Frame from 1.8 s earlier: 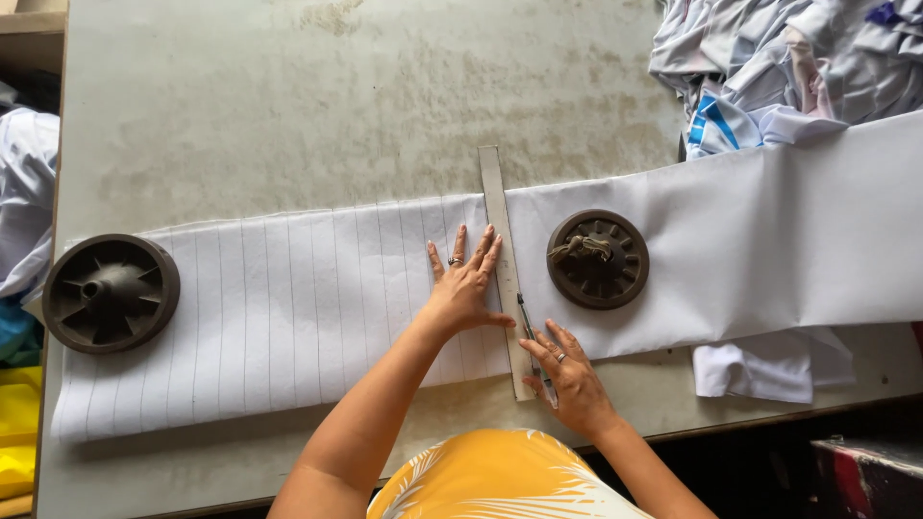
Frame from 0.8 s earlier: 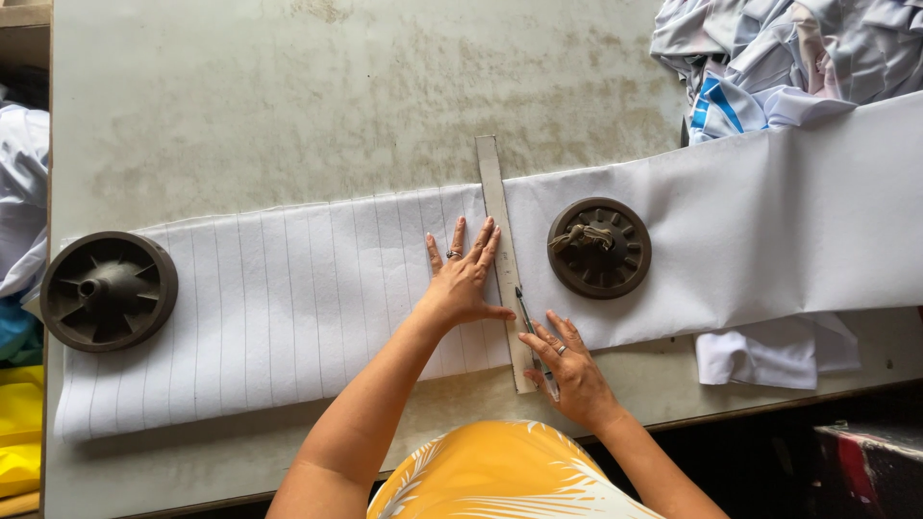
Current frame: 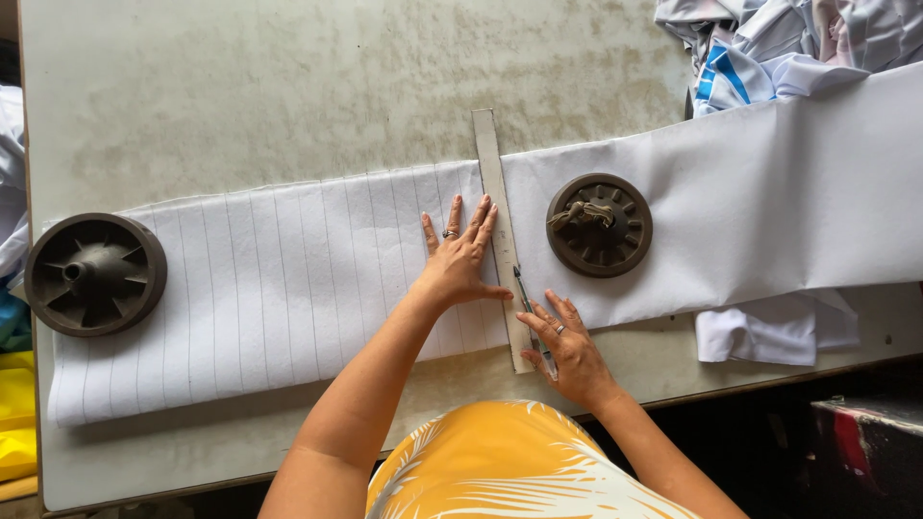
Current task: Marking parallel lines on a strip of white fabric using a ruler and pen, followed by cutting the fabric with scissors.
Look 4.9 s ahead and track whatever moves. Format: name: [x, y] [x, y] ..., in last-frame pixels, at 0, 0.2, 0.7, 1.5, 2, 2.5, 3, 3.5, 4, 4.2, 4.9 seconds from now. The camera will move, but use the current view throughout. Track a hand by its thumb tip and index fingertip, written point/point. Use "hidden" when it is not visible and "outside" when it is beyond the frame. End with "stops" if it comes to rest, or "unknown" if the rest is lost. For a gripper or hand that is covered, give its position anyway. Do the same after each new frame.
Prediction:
long flat ruler: [503, 242] [504, 241] [504, 242] [504, 241] [504, 243] [522, 242] stops
pen: [532, 316] [532, 316] [541, 245] [530, 205] [601, 324] [561, 308] stops
left hand: [514, 299]/[493, 206] [514, 298]/[493, 207] [514, 300]/[492, 207] [511, 301]/[493, 205] [513, 301]/[493, 205] [533, 297]/[513, 204] stops
right hand: [522, 352]/[519, 315] [521, 353]/[518, 316] [532, 255]/[528, 224] [518, 211]/[517, 188] [590, 345]/[576, 317] [544, 338]/[540, 306] [557, 333]/[540, 305] [557, 335]/[541, 305] [539, 344]/[535, 306] stops

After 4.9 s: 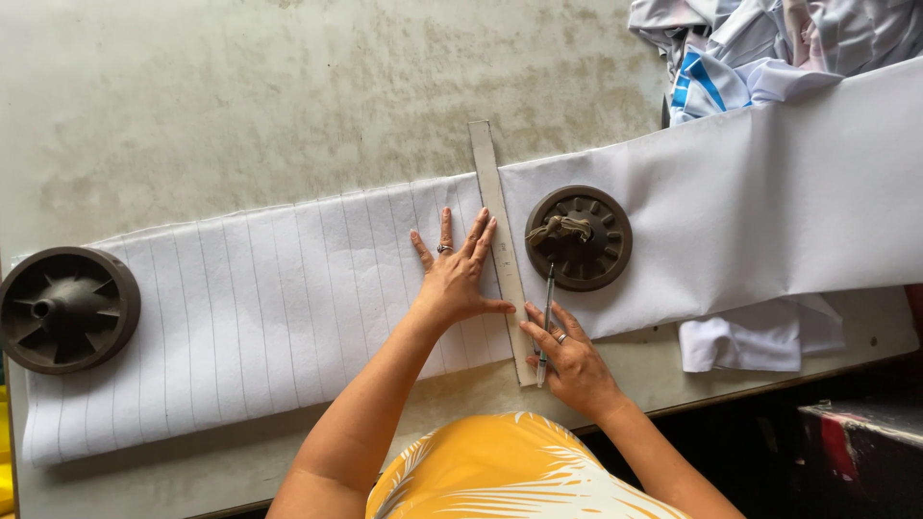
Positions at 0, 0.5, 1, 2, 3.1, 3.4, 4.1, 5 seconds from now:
long flat ruler: [505, 254] [503, 255] [504, 256] [504, 256] [487, 233] [487, 232] [395, 324] [375, 322]
pen: [547, 324] [546, 324] [562, 274] [523, 203] [533, 312] [539, 296] [587, 226] [440, 223]
round metal weight with string: [578, 238] [578, 238] [578, 238] [578, 238] [578, 238] [578, 238] [570, 242] [430, 250]
left hand: [518, 315]/[490, 220] [517, 313]/[491, 222] [517, 315]/[494, 224] [515, 317]/[492, 224] [273, 352]/[238, 315] [194, 364]/[140, 338] [388, 361]/[382, 315] [365, 344]/[355, 300]
right hand: [522, 360]/[516, 324] [522, 362]/[518, 325] [546, 284]/[543, 255] [511, 212]/[507, 189] [532, 343]/[509, 313] [533, 333]/[510, 300] [558, 248]/[561, 225] [436, 229]/[421, 227]

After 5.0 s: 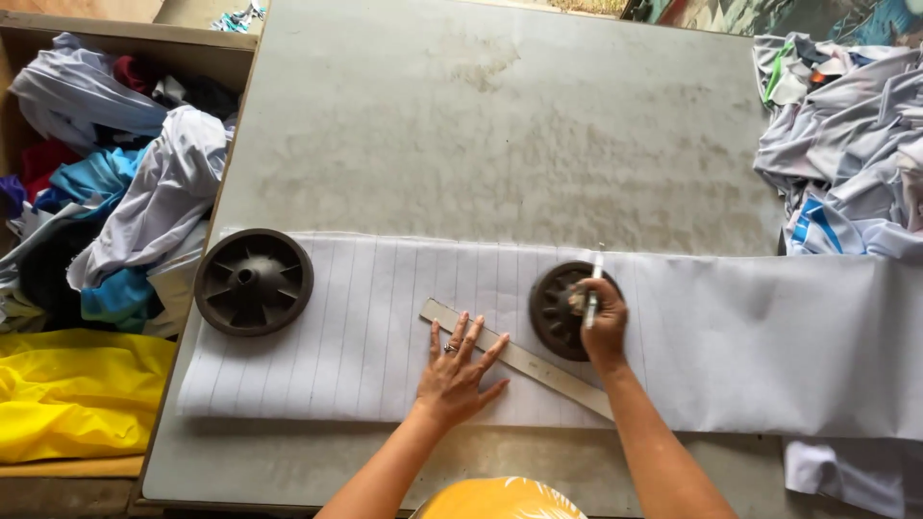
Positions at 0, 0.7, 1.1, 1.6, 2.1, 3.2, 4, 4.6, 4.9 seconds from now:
long flat ruler: [522, 362] [438, 364] [427, 376] [274, 385] [239, 369] [276, 248] [246, 281] [256, 251] [273, 273]
pen: [594, 288] [601, 294] [559, 296] [275, 286] [279, 223] [406, 334] [252, 367] [178, 417] [362, 327]
round metal weight with string: [575, 310] [582, 320] [542, 321] stops
round finned metal weight: [254, 281] [254, 281] [254, 281] [251, 283] [285, 255] [404, 356] [268, 397] [205, 438] [352, 359]
left hand: [508, 380]/[507, 338] [420, 380]/[392, 343] [417, 386]/[402, 344] [325, 401]/[281, 357] [276, 399]/[243, 352] [261, 342]/[255, 312] [250, 312]/[272, 268] [226, 295]/[263, 266] [273, 312]/[274, 262]
right hand: [587, 293]/[578, 289] [586, 303]/[582, 299] [546, 303]/[543, 295] [257, 299]/[262, 269] [262, 258]/[278, 240] [386, 363]/[396, 349] [237, 410]/[255, 398] [168, 461]/[193, 443] [333, 370]/[342, 355]

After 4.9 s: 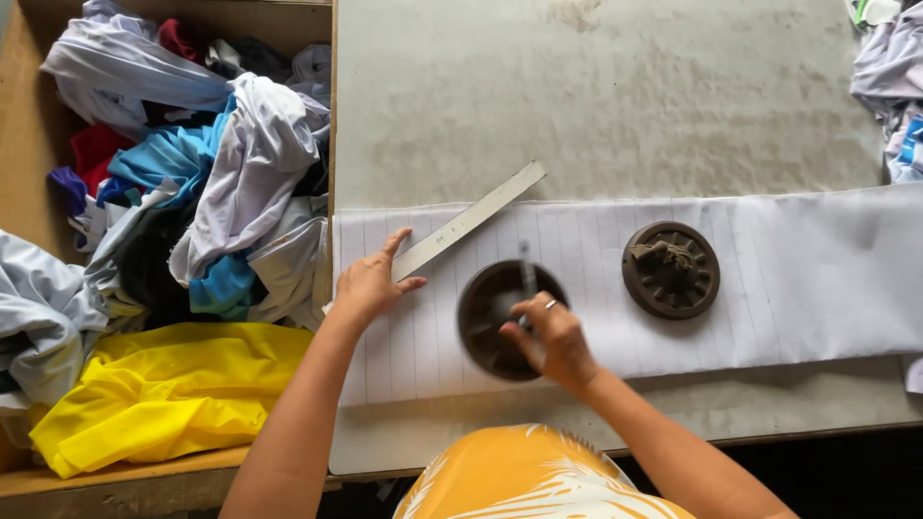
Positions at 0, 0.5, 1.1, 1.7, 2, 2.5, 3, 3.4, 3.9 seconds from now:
long flat ruler: [440, 239] [429, 236] [398, 266] [373, 260] [362, 258] [499, 236] outside outside outside
pen: [529, 285] [565, 271] [670, 258] [768, 294] [875, 285] outside outside outside hidden
round finned metal weight: [513, 319] [546, 293] [540, 292] [540, 292] [540, 292] [540, 292] hidden hidden hidden
left hand: [419, 282]/[407, 231] [444, 297]/[401, 249] [397, 330]/[359, 300] unknown
right hand: [505, 331]/[514, 315] [535, 296]/[554, 284] [642, 266]/[653, 264] [733, 284]/[755, 286] [862, 301]/[859, 282] outside outside outside outside

